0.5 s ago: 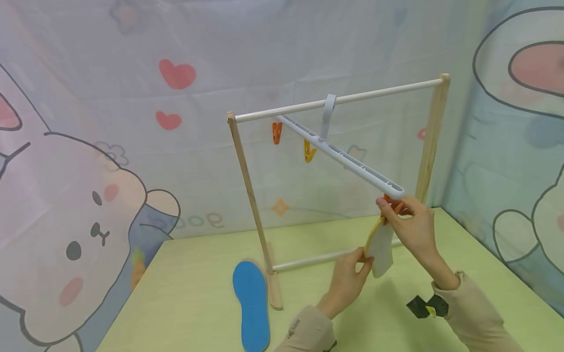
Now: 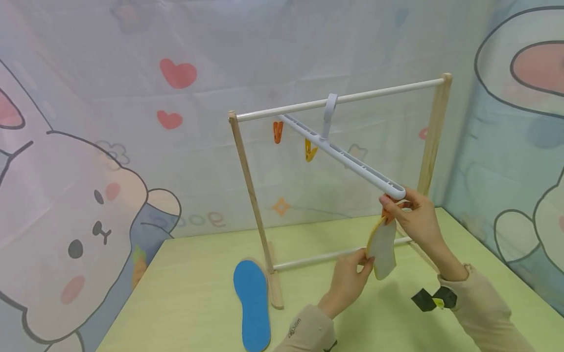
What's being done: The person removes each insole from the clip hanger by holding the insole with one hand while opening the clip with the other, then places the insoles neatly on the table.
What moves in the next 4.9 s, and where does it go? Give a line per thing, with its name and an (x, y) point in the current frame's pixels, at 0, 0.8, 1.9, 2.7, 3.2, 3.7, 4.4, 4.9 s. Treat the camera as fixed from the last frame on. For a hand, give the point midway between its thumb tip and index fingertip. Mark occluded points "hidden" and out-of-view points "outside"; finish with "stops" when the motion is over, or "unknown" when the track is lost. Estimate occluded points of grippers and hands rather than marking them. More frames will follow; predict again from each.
white insole with yellow edge: (382, 248) (382, 251) (379, 257) (372, 256) (367, 258) (356, 260) (339, 264) (330, 266)
left hand: (367, 252) (365, 253) (361, 256) (355, 256) (350, 257) (339, 259) (326, 262) (317, 263)
right hand: (375, 199) (373, 200) (374, 198) (376, 196) (383, 192) (384, 188) (388, 190) (383, 201)

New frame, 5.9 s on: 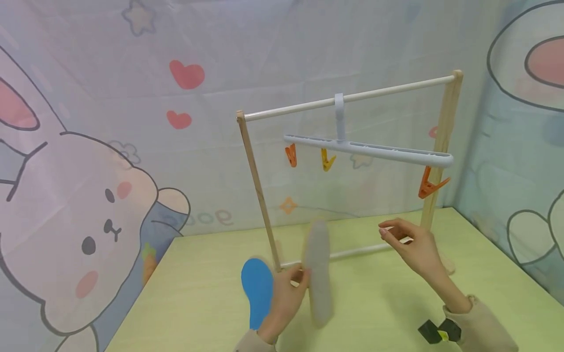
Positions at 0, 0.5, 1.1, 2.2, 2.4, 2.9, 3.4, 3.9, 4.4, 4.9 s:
white insole with yellow edge: (318, 272) (309, 279) (289, 277) (261, 273) (259, 276) (261, 282) (263, 288) (263, 293) (265, 295) (264, 298)
left hand: (308, 265) (299, 267) (279, 264) (253, 257) (252, 258) (251, 261) (253, 266) (253, 267) (253, 269) (253, 272)
right hand: (373, 225) (366, 235) (366, 236) (365, 240) (365, 241) (364, 244) (363, 249) (363, 251) (362, 252) (360, 255)

